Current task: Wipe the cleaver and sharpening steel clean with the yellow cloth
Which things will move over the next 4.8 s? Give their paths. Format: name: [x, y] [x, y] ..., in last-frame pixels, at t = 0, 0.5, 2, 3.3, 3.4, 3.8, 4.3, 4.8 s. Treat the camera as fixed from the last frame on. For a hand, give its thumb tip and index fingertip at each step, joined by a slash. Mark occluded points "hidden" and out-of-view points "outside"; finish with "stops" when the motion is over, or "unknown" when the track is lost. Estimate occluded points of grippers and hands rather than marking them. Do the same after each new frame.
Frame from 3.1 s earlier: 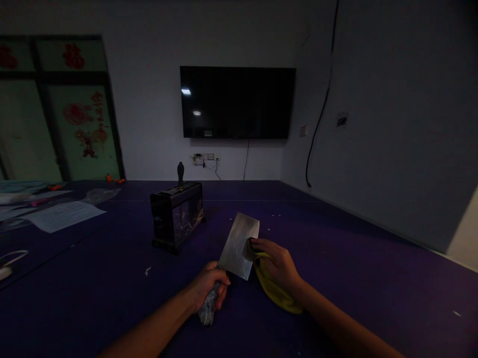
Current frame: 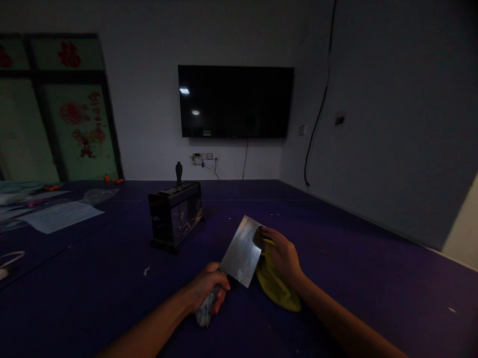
steel cleaver with marbled handle: [237, 259] [237, 260] [237, 259] [234, 257] [234, 257] [232, 255] [229, 251] [230, 251]
yellow cloth: [273, 279] [273, 279] [271, 280] [269, 284] [269, 284] [269, 291] [250, 282] [250, 284]
left hand: [227, 286]/[226, 276] [227, 286]/[227, 277] [228, 284]/[228, 274] [228, 283]/[227, 274] [228, 283]/[227, 276] [226, 280]/[226, 273] [224, 276]/[224, 272] [226, 274]/[225, 272]
right hand: [273, 247]/[260, 235] [272, 246]/[261, 235] [268, 252]/[254, 238] [264, 262]/[245, 250] [264, 261]/[246, 248] [260, 271]/[239, 259] [253, 286]/[230, 278] [254, 288]/[232, 281]

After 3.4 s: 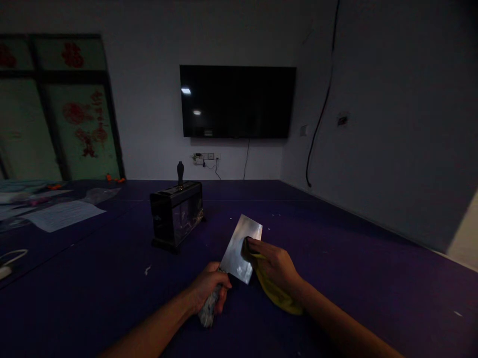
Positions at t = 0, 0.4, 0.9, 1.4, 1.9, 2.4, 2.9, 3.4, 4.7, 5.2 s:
yellow cloth: [270, 285] [269, 292] [251, 283] [251, 285] [265, 292] [247, 286] [265, 292] [269, 287] stops
right hand: [265, 261]/[247, 248] [261, 271]/[240, 260] [254, 287]/[231, 278] [255, 289]/[232, 282] [259, 276]/[236, 263] [253, 289]/[228, 280] [259, 274]/[236, 262] [265, 261]/[246, 245] [269, 251]/[256, 238] [265, 260]/[249, 245]

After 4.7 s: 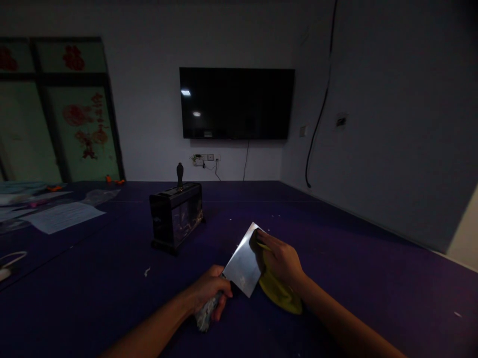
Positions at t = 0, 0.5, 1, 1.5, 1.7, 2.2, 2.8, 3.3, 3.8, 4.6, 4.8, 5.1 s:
left hand: [228, 294]/[232, 282] [229, 294]/[234, 282] [230, 293]/[236, 283] [229, 296]/[233, 284] [230, 296]/[233, 285] [231, 295]/[234, 284] [231, 296]/[234, 285] [229, 298]/[234, 286] [232, 294]/[234, 283] [229, 301]/[235, 290] stops
right hand: [269, 252]/[255, 239] [265, 261]/[248, 246] [264, 260]/[247, 246] [269, 253]/[255, 239] [269, 252]/[255, 239] [265, 260]/[247, 246] [266, 257]/[249, 244] [268, 253]/[253, 239] [264, 264]/[244, 251] [268, 251]/[255, 238] stops

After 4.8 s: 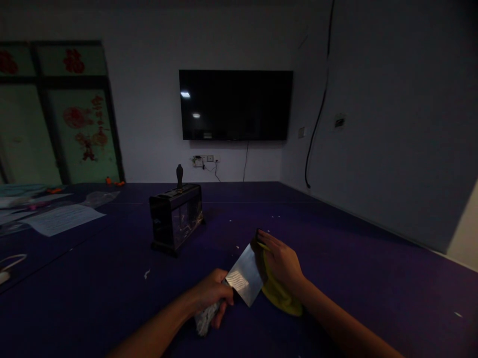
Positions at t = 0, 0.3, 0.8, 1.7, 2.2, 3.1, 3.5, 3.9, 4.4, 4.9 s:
yellow cloth: [273, 285] [274, 286] [273, 286] [273, 286] [272, 286] [271, 290] [268, 293] stops
right hand: [270, 252]/[256, 238] [270, 251]/[256, 238] [269, 253]/[255, 239] [270, 252]/[255, 238] [268, 255]/[253, 242] [265, 260]/[249, 246] [261, 269]/[242, 254] [263, 265]/[245, 251] [262, 265]/[243, 249] [260, 275]/[238, 262]

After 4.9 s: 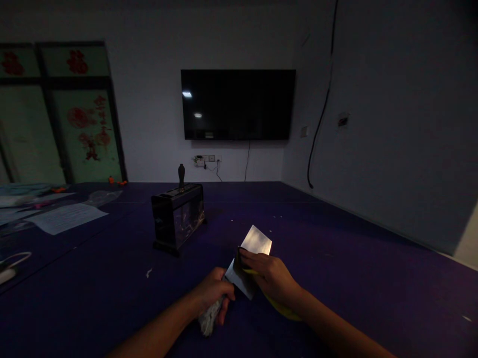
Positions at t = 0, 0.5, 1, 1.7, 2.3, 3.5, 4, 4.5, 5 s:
steel cleaver with marbled handle: [238, 268] [239, 271] [237, 270] [238, 269] [240, 271] [239, 270] [243, 256] [241, 261] [237, 269]
yellow cloth: [267, 296] [269, 293] [266, 296] [266, 297] [269, 293] [265, 299] [247, 284] [245, 291] [265, 300]
right hand: [261, 277]/[238, 263] [263, 267]/[243, 253] [259, 274]/[239, 260] [260, 276]/[238, 263] [262, 266]/[243, 250] [259, 280]/[236, 266] [255, 286]/[231, 273] [253, 295]/[228, 288] [258, 276]/[236, 261]

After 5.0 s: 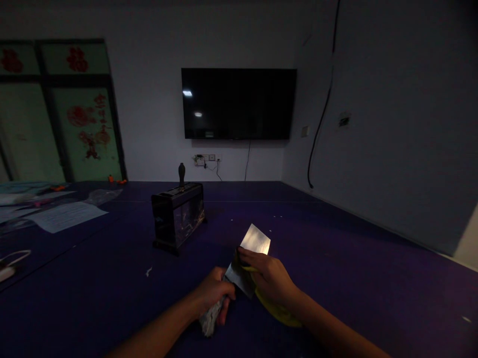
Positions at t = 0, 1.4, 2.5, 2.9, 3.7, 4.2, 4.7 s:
steel cleaver with marbled handle: [238, 267] [233, 254] [227, 254] stops
left hand: [232, 296]/[236, 282] [232, 285]/[233, 278] [227, 277]/[227, 273] [228, 276]/[228, 272] [230, 279]/[229, 274] [230, 280]/[231, 275] [229, 283]/[231, 275]
right hand: [259, 275]/[237, 259] [254, 285]/[231, 271] [256, 281]/[234, 267] [256, 284]/[231, 269] [255, 278]/[235, 265] [252, 284]/[230, 270] [255, 273]/[234, 262]

